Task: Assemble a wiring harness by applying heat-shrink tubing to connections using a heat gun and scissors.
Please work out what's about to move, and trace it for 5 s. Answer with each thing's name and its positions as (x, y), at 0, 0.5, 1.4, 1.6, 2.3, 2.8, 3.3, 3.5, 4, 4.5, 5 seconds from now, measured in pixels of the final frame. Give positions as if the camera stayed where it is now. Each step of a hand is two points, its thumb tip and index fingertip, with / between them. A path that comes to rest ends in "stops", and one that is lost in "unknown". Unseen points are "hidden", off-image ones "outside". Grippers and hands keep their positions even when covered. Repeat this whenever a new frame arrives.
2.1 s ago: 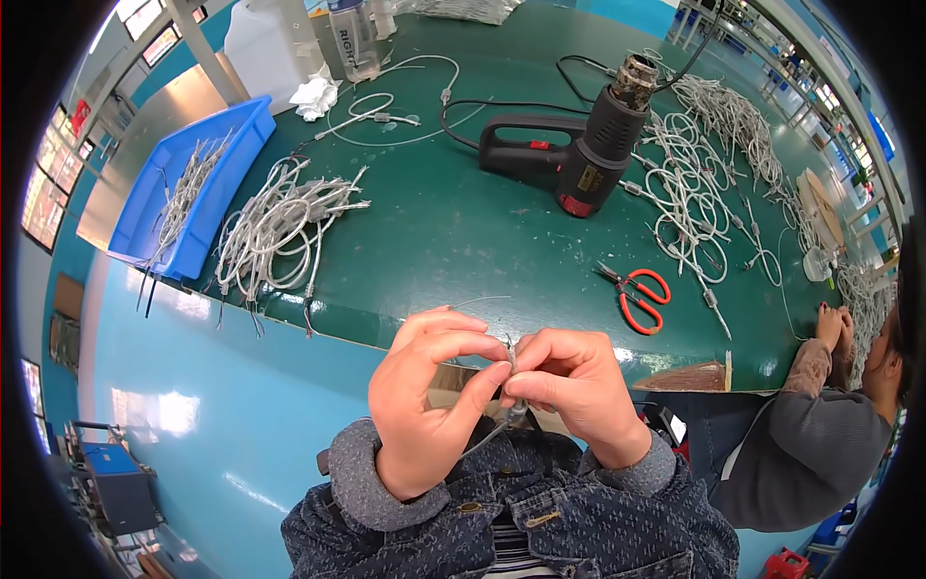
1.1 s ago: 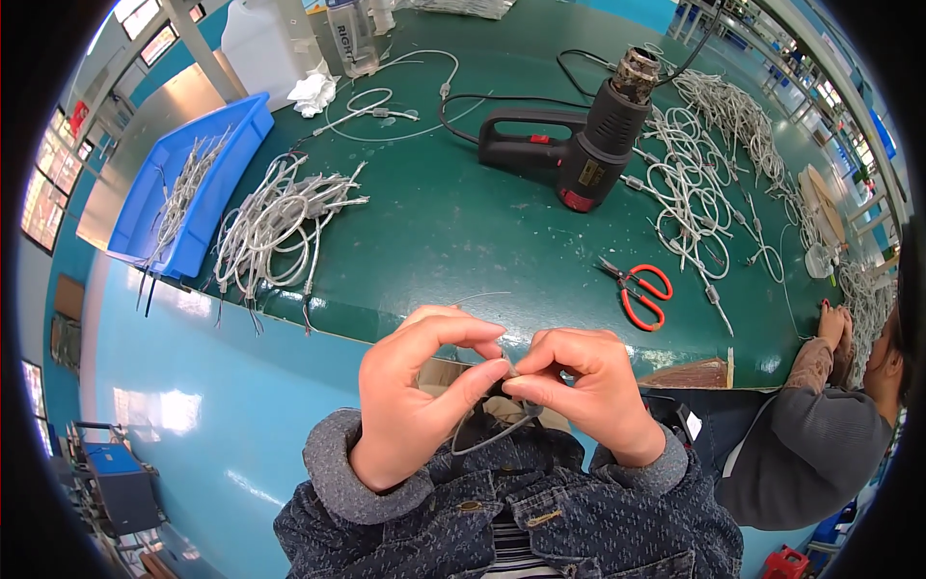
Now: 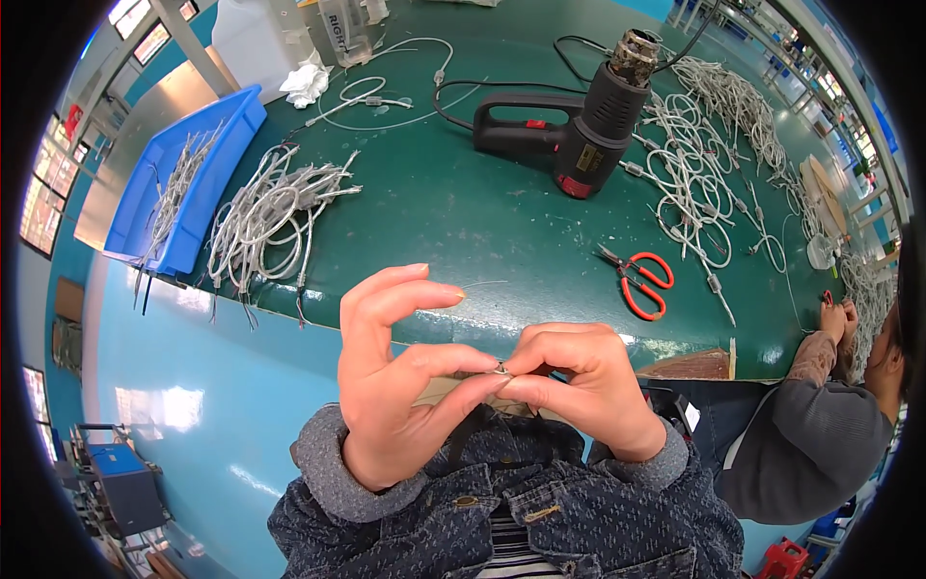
grey cable with connector: (502, 371) (510, 405) (533, 417) (533, 436) (513, 447) (514, 451) (544, 370) (537, 368) (525, 370) (521, 363) (519, 364)
left hand: (492, 382)/(474, 366) (482, 374)/(481, 372) (501, 383)/(488, 368) (507, 393)/(490, 380) (525, 417)/(498, 416) (514, 413)/(512, 405) (505, 374)/(510, 358) (505, 368)/(511, 352) (510, 371)/(507, 353) (508, 371)/(498, 352) (506, 375)/(496, 357)
right hand: (501, 391)/(507, 379) (511, 369)/(507, 377) (513, 388)/(515, 393) (520, 393)/(520, 402) (525, 410)/(518, 414) (528, 397)/(519, 404) (553, 358)/(531, 396) (547, 360)/(525, 396) (531, 365)/(507, 389) (524, 365)/(499, 382) (520, 367)/(500, 377)

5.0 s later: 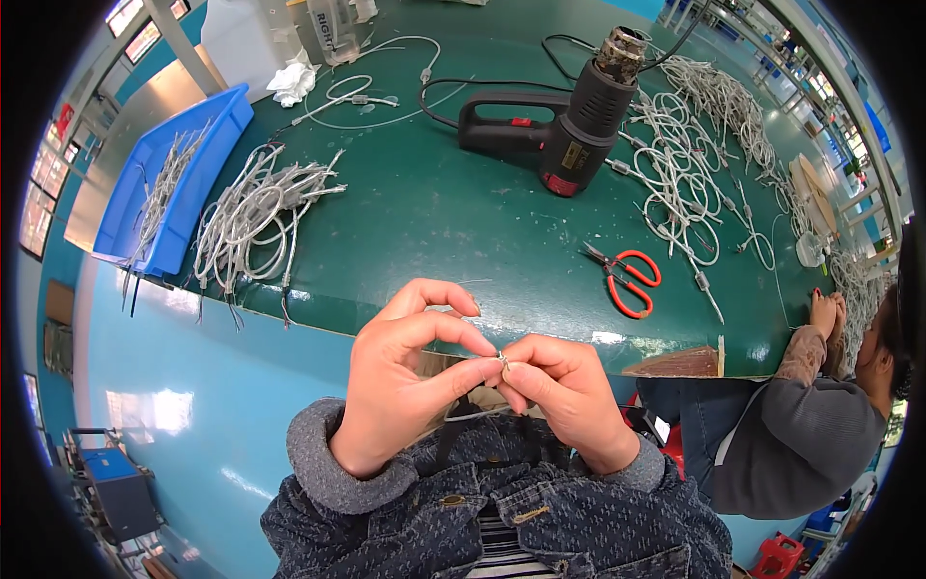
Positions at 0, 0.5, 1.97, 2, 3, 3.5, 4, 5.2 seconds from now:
grey cable with connector: (503, 363) (507, 381) (511, 372) (510, 372) (518, 384) (533, 381) (541, 365) (508, 393)
left hand: (490, 375)/(480, 356) (497, 385)/(485, 370) (488, 375)/(488, 357) (488, 375)/(487, 356) (507, 385)/(495, 368) (517, 409)/(507, 375) (515, 378)/(515, 348) (507, 338)/(503, 316)
right hand: (505, 366)/(485, 376) (510, 375)/(495, 400) (518, 360)/(497, 391) (519, 361)/(498, 393) (526, 370)/(509, 390) (543, 365)/(536, 409) (537, 348)/(542, 377) (522, 333)/(522, 286)

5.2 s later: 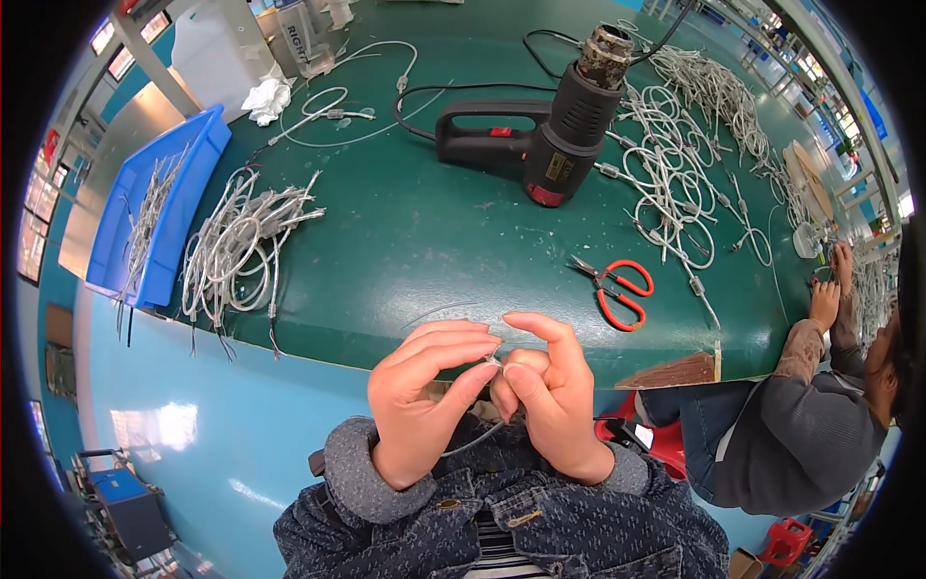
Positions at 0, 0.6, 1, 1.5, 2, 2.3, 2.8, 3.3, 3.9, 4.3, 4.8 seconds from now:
grey cable with connector: (496, 424) (475, 398) (469, 352) (467, 366) (485, 366) (453, 334) (443, 324) (419, 321) (405, 326) stops
red-handled scissors: (613, 289) (613, 289) (613, 289) (613, 289) (613, 289) (609, 288) (578, 290) (480, 302) (499, 347) (482, 352) (479, 353)
left hand: (493, 369)/(488, 347) (464, 356)/(462, 351) (456, 361)/(456, 364) (456, 372)/(453, 372) (472, 374)/(467, 375) (441, 340)/(440, 345) (429, 333)/(434, 335) (430, 322)/(430, 315) (446, 322)/(448, 316) stops
right hand: (508, 364)/(507, 314) (489, 353)/(494, 301) (489, 349)/(486, 320) (485, 371)/(486, 359) (511, 363)/(517, 359) (630, 296)/(622, 271) (586, 310)/(568, 280) (488, 306)/(475, 281) (478, 343)/(485, 298) (466, 363)/(472, 318) (465, 360)/(472, 315)

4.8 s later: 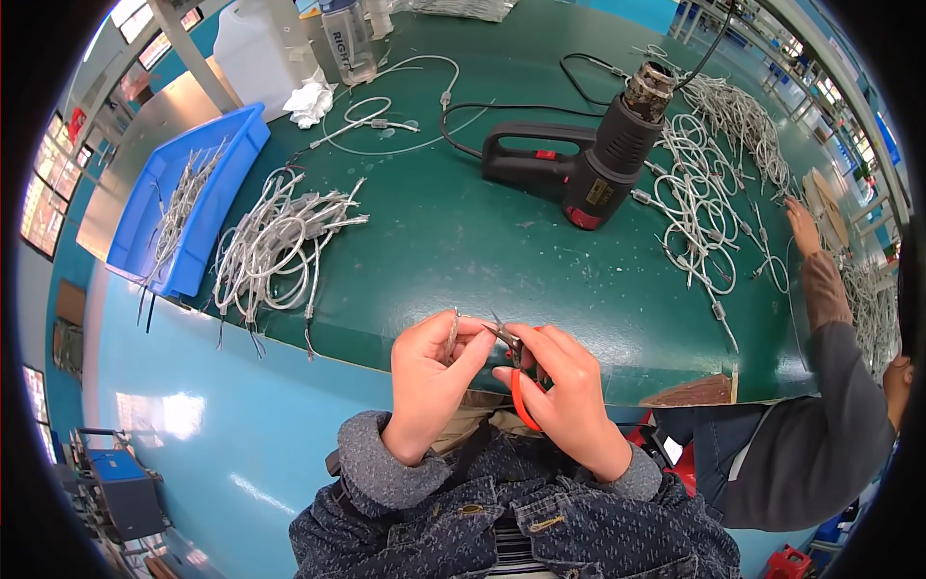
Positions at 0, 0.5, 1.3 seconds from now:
grey cable with connector: (451, 340) (456, 338) (469, 323)
right hand: (502, 371)/(513, 328) (501, 375)/(513, 333) (521, 354)/(527, 328)

